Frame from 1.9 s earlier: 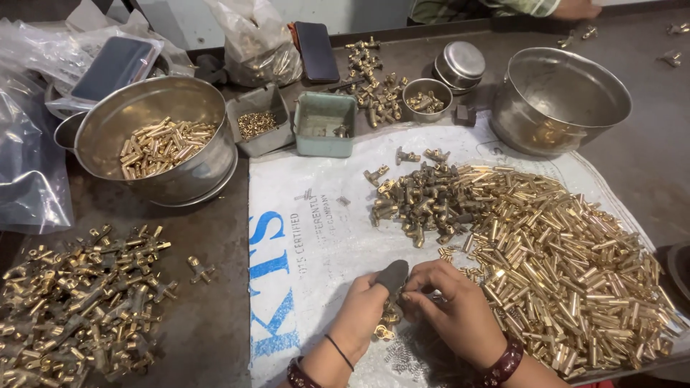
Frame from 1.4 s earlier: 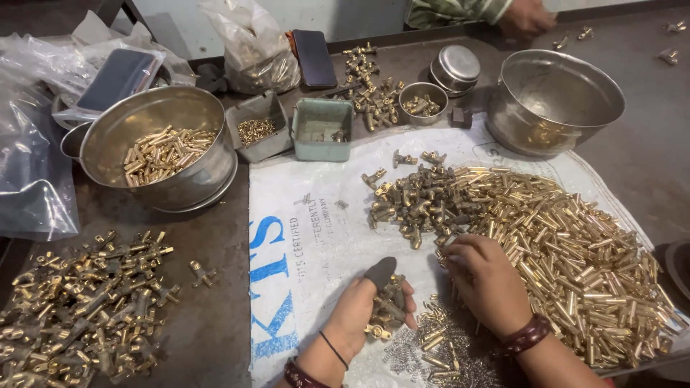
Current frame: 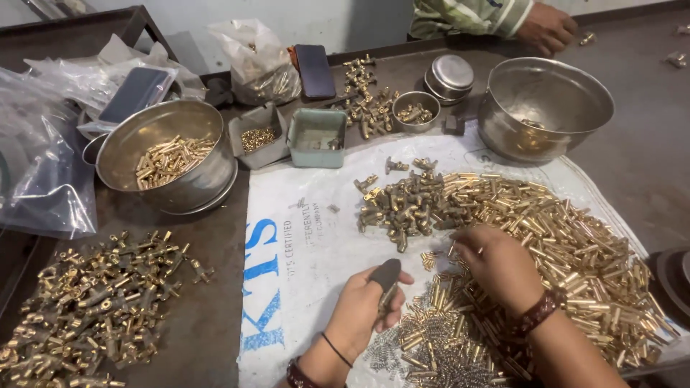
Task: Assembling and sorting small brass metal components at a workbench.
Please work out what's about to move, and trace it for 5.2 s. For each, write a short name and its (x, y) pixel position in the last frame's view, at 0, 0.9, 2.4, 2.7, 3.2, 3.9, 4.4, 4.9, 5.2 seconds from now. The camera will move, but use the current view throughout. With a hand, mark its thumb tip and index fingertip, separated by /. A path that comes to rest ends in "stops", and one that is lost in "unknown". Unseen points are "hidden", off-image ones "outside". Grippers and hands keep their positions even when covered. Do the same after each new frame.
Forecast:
brass valve body: (386, 302) (398, 283) (404, 288) (404, 290) (406, 295) (387, 298) (375, 284) stops
left hand: (392, 268)/(411, 278) (403, 295)/(407, 274) (403, 311)/(408, 287) (410, 307)/(409, 288) (410, 314)/(413, 295) (404, 299)/(409, 301) (366, 259)/(385, 285) (366, 268)/(386, 286) (369, 271)/(386, 282)
right hand: (458, 249)/(456, 241) (416, 288)/(411, 275) (432, 274)/(421, 262) (430, 280)/(422, 267) (428, 289)/(421, 272) (414, 308)/(419, 253) (460, 270)/(458, 256) (431, 273)/(435, 271) (404, 281)/(401, 270)

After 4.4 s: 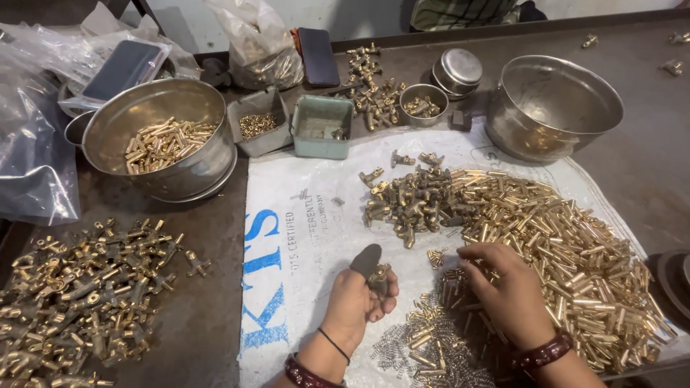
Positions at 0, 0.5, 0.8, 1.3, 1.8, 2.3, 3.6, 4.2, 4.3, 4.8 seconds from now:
brass valve body: (378, 279) (377, 279) (380, 276) (388, 292) (232, 243) hidden hidden hidden hidden hidden
brass valve body: hidden hidden hidden hidden hidden hidden (396, 283) (400, 280) (401, 283) (408, 292)
left hand: (369, 254)/(389, 280) (369, 263)/(389, 281) (372, 266)/(389, 277) (381, 272)/(393, 278) (241, 253)/(234, 235) (372, 273)/(359, 231) (399, 302)/(406, 277) (409, 296)/(413, 275) (413, 298)/(409, 262) (420, 306)/(401, 240)
right hand: (464, 266)/(462, 252) (433, 269)/(437, 266) (410, 276)/(407, 265) (401, 292)/(401, 279) (475, 274)/(474, 261) (421, 234)/(416, 222) (414, 279)/(407, 267) (478, 257)/(472, 246) (476, 257)/(471, 244) (477, 248)/(482, 248)

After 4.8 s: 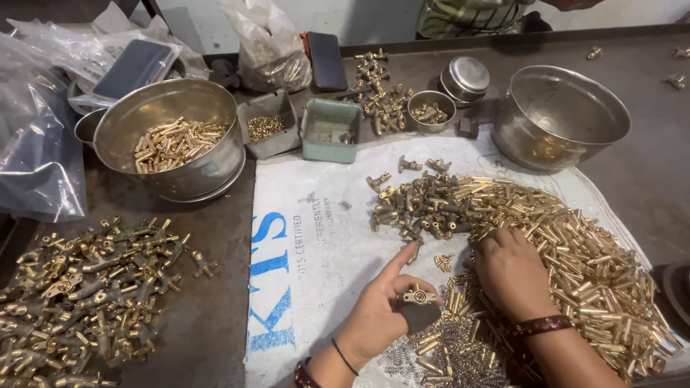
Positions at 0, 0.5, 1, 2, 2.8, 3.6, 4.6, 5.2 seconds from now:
brass valve body: (419, 296) (417, 288) (417, 293) (397, 294) (400, 293) (402, 298) hidden hidden
brass valve body: (411, 248) (411, 248) (411, 248) (411, 248) (411, 248) (411, 248) (376, 268) (373, 268)
left hand: (432, 311)/(412, 244) (417, 309)/(416, 248) (419, 312)/(428, 280) (397, 275)/(408, 292) (390, 283)/(407, 293) (395, 285)/(413, 296) (386, 286)/(393, 265) (387, 281)/(391, 265)
right hand: (486, 253)/(491, 253) (450, 282)/(440, 268) (442, 276)/(437, 274) (440, 299)/(434, 285) (418, 302)/(416, 289) (421, 300)/(424, 291) (408, 322)/(400, 314) (397, 338)/(396, 323)

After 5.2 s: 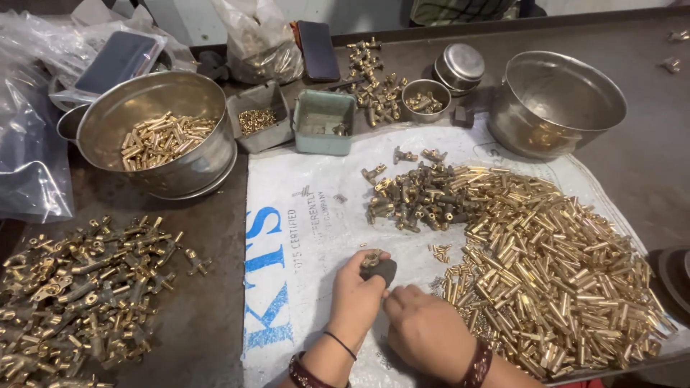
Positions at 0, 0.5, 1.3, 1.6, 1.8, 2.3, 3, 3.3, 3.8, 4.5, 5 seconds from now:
brass valve body: (371, 261) (404, 287) (405, 288) (412, 288) (415, 289) (412, 297) (397, 292) (394, 291) (390, 287) hidden hidden
left hand: (385, 274)/(388, 258) (412, 302)/(423, 274) (413, 304)/(425, 286) (414, 309)/(423, 292) (414, 310)/(421, 290) (413, 316)/(430, 296) (398, 274)/(411, 290) (392, 270)/(407, 291) (384, 267)/(398, 283) (400, 270)/(410, 294) (400, 278)/(407, 272)
right hand: (395, 330)/(394, 315) (426, 284)/(419, 272) (470, 256)/(477, 246) (435, 284)/(427, 275) (437, 274)/(428, 268) (427, 288)/(421, 280) (441, 256)/(433, 244) (432, 249)/(432, 243) (403, 288)/(403, 276) (465, 209)/(472, 198) (420, 273)/(416, 248)

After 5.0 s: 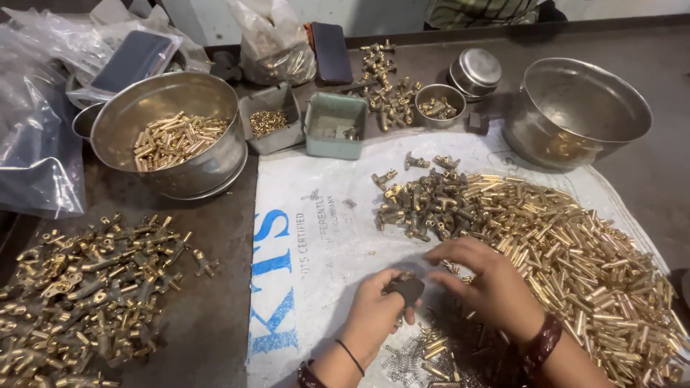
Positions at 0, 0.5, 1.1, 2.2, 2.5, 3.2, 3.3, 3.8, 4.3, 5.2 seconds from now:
brass valve body: (401, 280) (406, 282) (405, 285) (408, 288) (411, 288) (413, 293) (399, 283) (399, 280) (410, 296) (419, 302)
left hand: (411, 290)/(418, 284) (411, 299)/(421, 285) (409, 303)/(423, 288) (429, 303)/(423, 293) (425, 305)/(424, 292) (421, 311)/(430, 294) (410, 301)/(423, 280) (405, 299)/(420, 282) (419, 311)/(423, 295) (429, 316)/(435, 310)
right hand: (432, 286)/(429, 261) (460, 284)/(458, 272) (448, 307)/(449, 289) (445, 303)/(436, 292) (444, 299)/(436, 278) (444, 296)/(438, 284) (483, 260)/(482, 248) (490, 259)/(492, 241) (441, 292)/(433, 287) (439, 293)/(429, 287)

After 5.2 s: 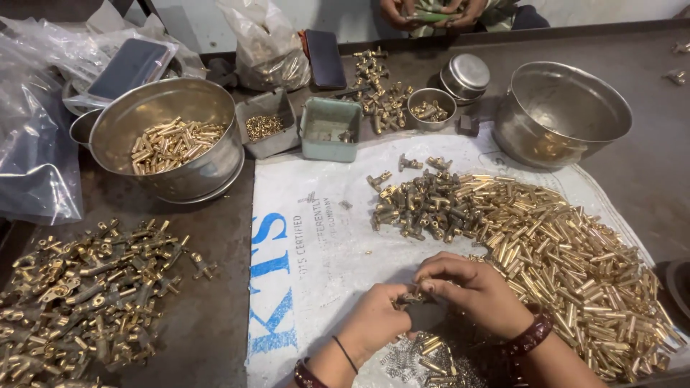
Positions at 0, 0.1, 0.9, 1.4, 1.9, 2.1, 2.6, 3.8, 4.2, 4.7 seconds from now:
brass valve body: (412, 297) (408, 306) (393, 293) (384, 286) (391, 296) (398, 302) (388, 299) hidden hidden hidden
brass valve body: hidden hidden hidden hidden hidden hidden (434, 248) (387, 274) (397, 275) (407, 288)
left hand: (421, 310)/(427, 304) (421, 300)/(428, 302) (441, 335)/(443, 329) (372, 271)/(391, 283) (385, 282)/(400, 291) (399, 277)/(413, 283) (389, 265)/(405, 264) (403, 287)/(404, 261) (415, 287)/(415, 265) (419, 303)/(423, 287)
right hand: (431, 287)/(421, 281) (429, 290)/(416, 279) (379, 248)/(380, 244) (403, 284)/(399, 270) (406, 294)/(409, 283) (433, 260)/(433, 255) (452, 245)/(450, 234) (490, 236)/(491, 225) (503, 236)/(502, 225) (427, 274)/(420, 270)

